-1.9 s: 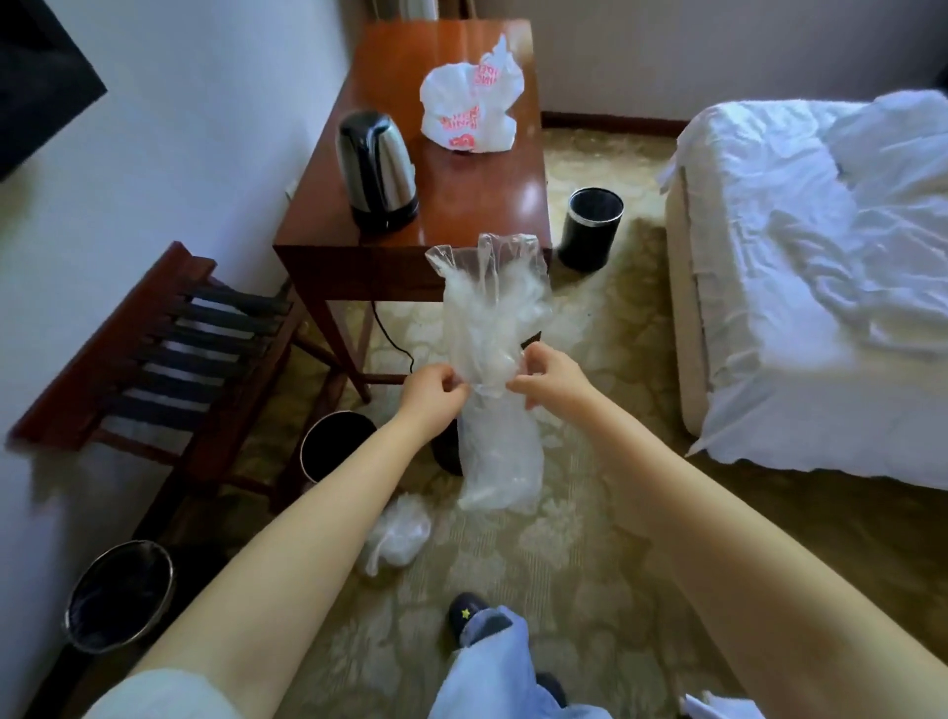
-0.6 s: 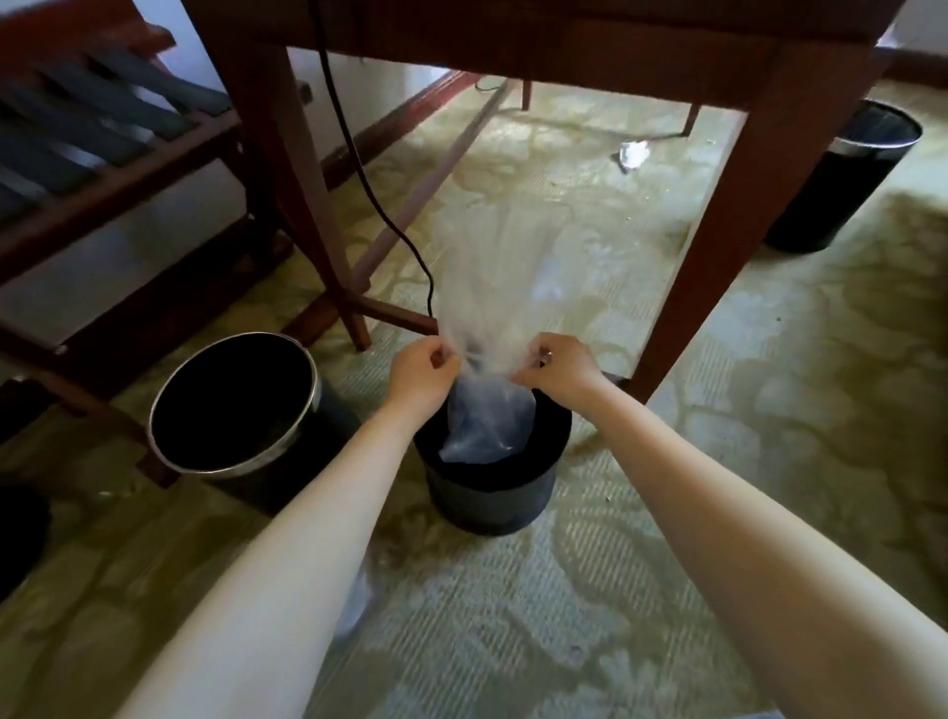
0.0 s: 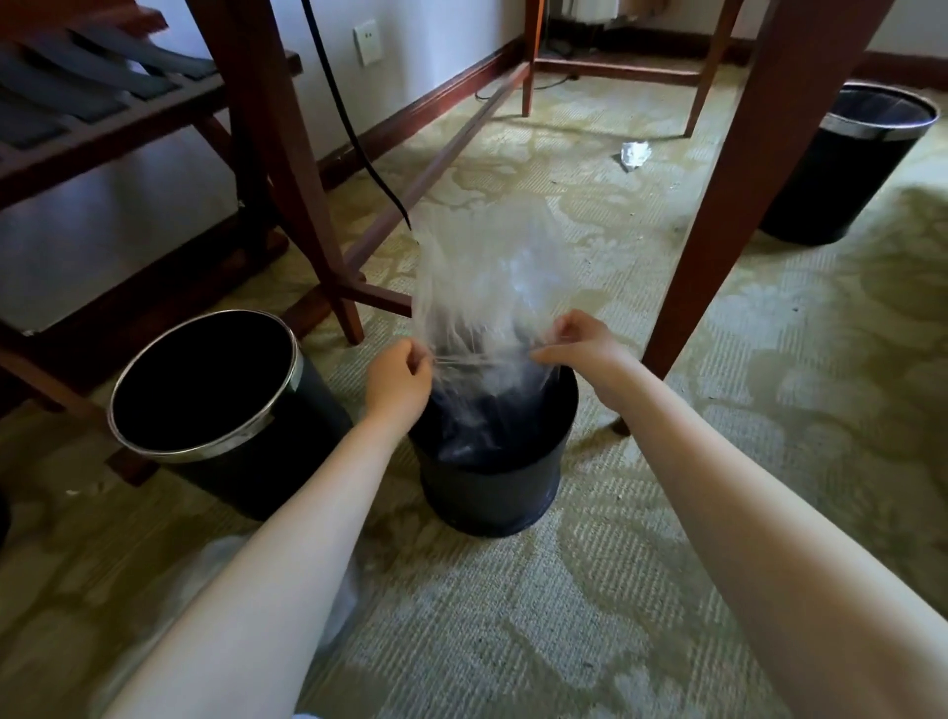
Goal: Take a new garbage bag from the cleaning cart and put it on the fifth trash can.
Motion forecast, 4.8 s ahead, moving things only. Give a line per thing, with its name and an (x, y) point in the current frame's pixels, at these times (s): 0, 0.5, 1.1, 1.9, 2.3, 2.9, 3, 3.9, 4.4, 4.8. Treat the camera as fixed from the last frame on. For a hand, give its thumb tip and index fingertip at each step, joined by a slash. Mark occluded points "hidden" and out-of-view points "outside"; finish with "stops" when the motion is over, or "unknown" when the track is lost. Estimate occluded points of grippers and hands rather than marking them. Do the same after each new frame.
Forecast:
clear plastic bin liner: (486, 334) (492, 337) (491, 356) (483, 360) (494, 376) (504, 413) (503, 435) (492, 392) (495, 395) (488, 403)
left hand: (428, 354)/(431, 360) (439, 344)/(438, 354) (413, 329)/(413, 347) (446, 338)/(393, 263) (458, 394)/(456, 399) (418, 494)/(426, 487) (416, 510)/(423, 488) (467, 364)/(452, 319) (439, 375)/(414, 351) (447, 383)/(425, 355)
right hand: (530, 357)/(549, 340) (545, 354)/(562, 347) (570, 320)/(585, 315) (542, 321)/(539, 321) (541, 367)/(538, 364) (579, 489)/(545, 483) (580, 499)/(550, 493) (510, 359)/(505, 307) (518, 368)/(534, 349) (518, 362)/(538, 316)

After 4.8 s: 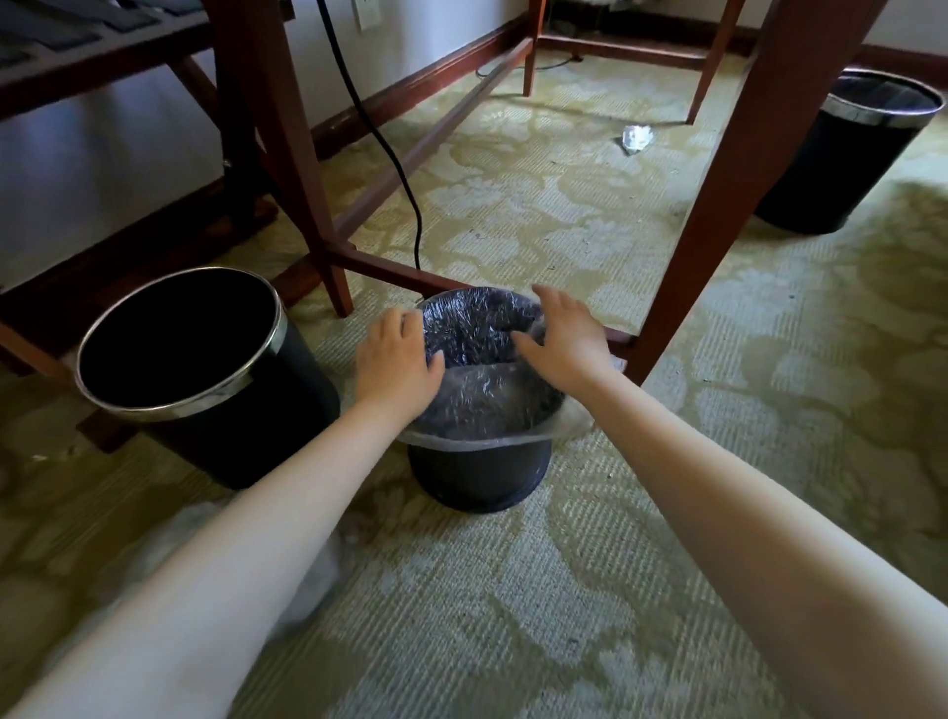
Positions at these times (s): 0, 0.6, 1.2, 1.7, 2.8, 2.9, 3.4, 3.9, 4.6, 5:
clear plastic bin liner: (480, 371) (487, 379) (480, 385) (481, 375) (482, 378) (483, 380) (480, 379) (477, 378) (475, 403) (478, 389)
left hand: (438, 348)/(415, 319) (430, 439)/(437, 448) (456, 451)/(436, 457) (463, 467)/(422, 447) (443, 350)/(443, 301) (445, 347)/(446, 291) (444, 315)/(420, 303) (426, 324)/(418, 348) (533, 357)/(510, 374) (540, 440)/(535, 441)
right hand: (513, 329)/(535, 282) (552, 442)/(542, 445) (525, 441)/(524, 436) (569, 415)/(560, 410) (514, 338)/(505, 282) (508, 332)/(503, 275) (507, 317)/(531, 285) (406, 420)/(419, 417) (562, 292)/(564, 283) (534, 321)/(553, 340)

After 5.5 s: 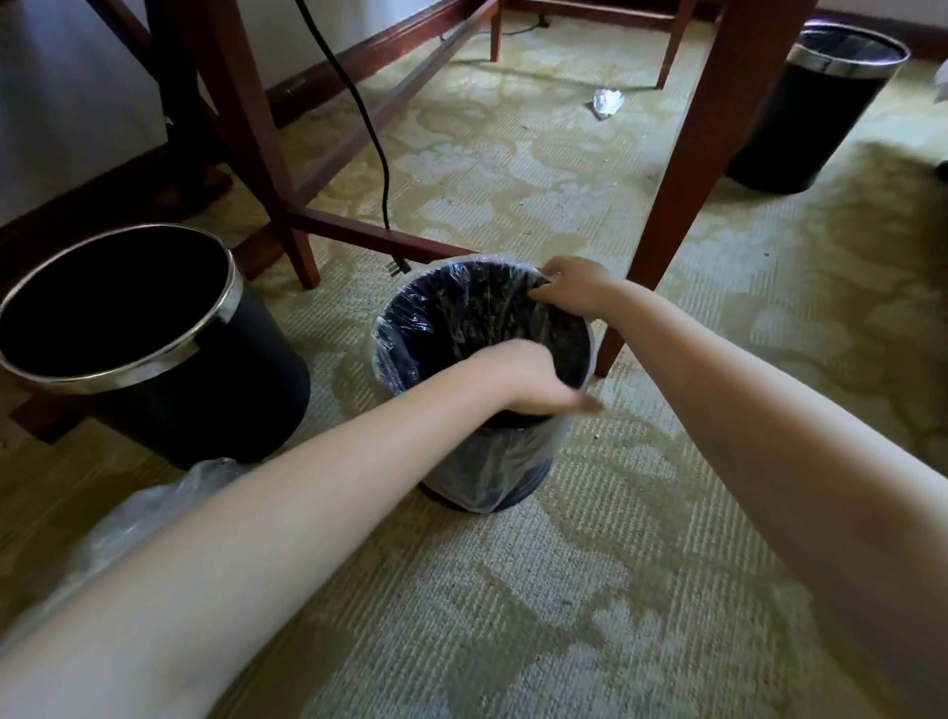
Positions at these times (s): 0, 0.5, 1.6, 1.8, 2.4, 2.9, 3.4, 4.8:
clear plastic bin liner: (477, 334) (482, 343) (484, 379) (487, 367) (465, 342) stops
black trash can shell with chrome rim: (148, 344) (148, 344) (148, 344) (148, 344) (148, 344) (168, 343) (164, 342) (447, 51)
left hand: (606, 406)/(536, 391) (565, 452)/(513, 411) (474, 365)/(473, 376) (442, 374)/(457, 363) (337, 239)/(346, 229) (90, 312)/(57, 286) (54, 360)/outside outside
right hand: (529, 289)/(543, 270) (531, 285)/(545, 255) (519, 339)/(507, 344) (534, 362)/(531, 363) (387, 273)/(373, 268) (219, 290)/(252, 258) (234, 307)/(235, 251) outside

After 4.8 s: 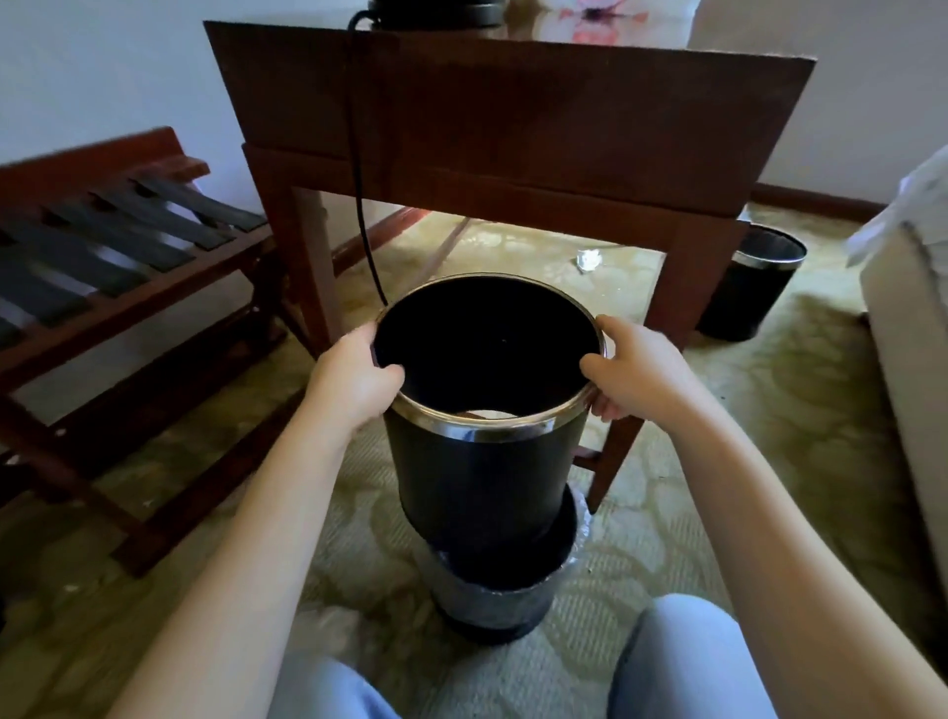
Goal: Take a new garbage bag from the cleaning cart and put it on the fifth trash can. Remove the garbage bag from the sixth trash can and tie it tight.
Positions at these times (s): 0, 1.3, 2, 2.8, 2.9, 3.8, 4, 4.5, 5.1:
black trash can shell with chrome rim: (487, 403) (498, 531) stops
tied translucent bag of garbage: (326, 635) (326, 635) (326, 635) (270, 697) (267, 692) outside hidden hidden hidden
left hand: (395, 365)/(388, 319) (454, 518)/(449, 506) (345, 521)/(331, 506) (219, 711)/(215, 711) (210, 688)/(206, 705) outside unknown
right hand: (590, 358)/(576, 329) (568, 536)/(573, 481) (388, 537)/(375, 531) (253, 666)/(258, 649) (257, 647)/(264, 633) (43, 235)/(51, 224) outside unknown

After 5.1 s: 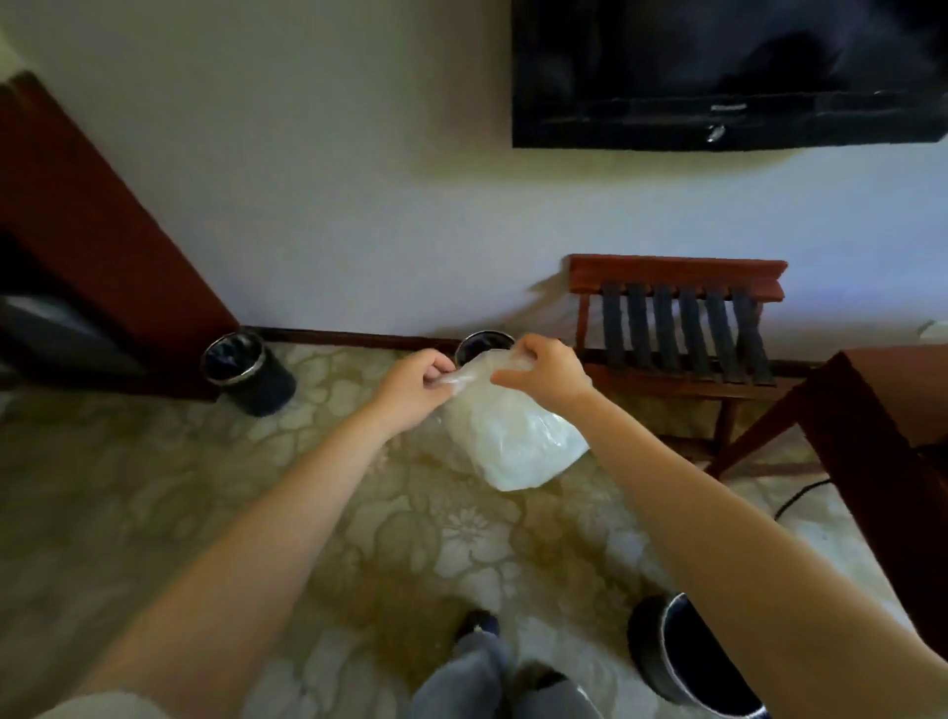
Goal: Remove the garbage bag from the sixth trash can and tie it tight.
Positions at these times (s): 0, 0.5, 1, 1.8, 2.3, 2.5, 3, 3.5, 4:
tied translucent bag of garbage: (511, 426) (177, 535) outside outside outside outside outside outside outside
left hand: (455, 387)/(453, 376) (114, 513)/(115, 496) outside outside outside outside outside outside outside
right hand: (491, 375)/(512, 358) (154, 472)/(176, 440) outside outside outside outside outside outside outside

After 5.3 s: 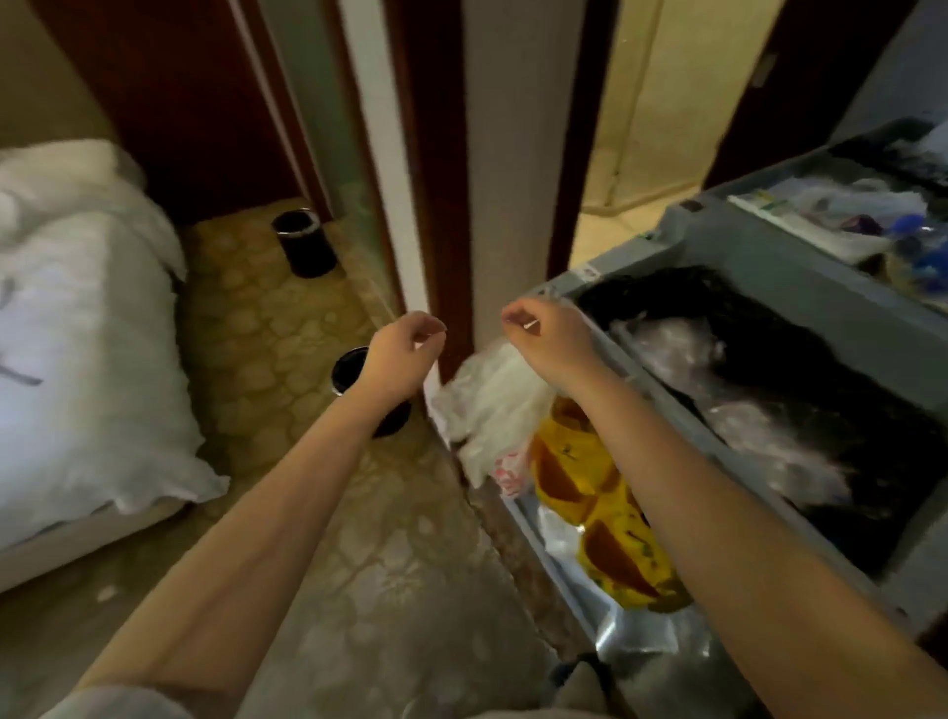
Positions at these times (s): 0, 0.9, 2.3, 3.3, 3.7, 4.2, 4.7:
left hand: (440, 332)/(443, 328) outside outside unknown
right hand: (504, 324)/(498, 320) outside outside unknown

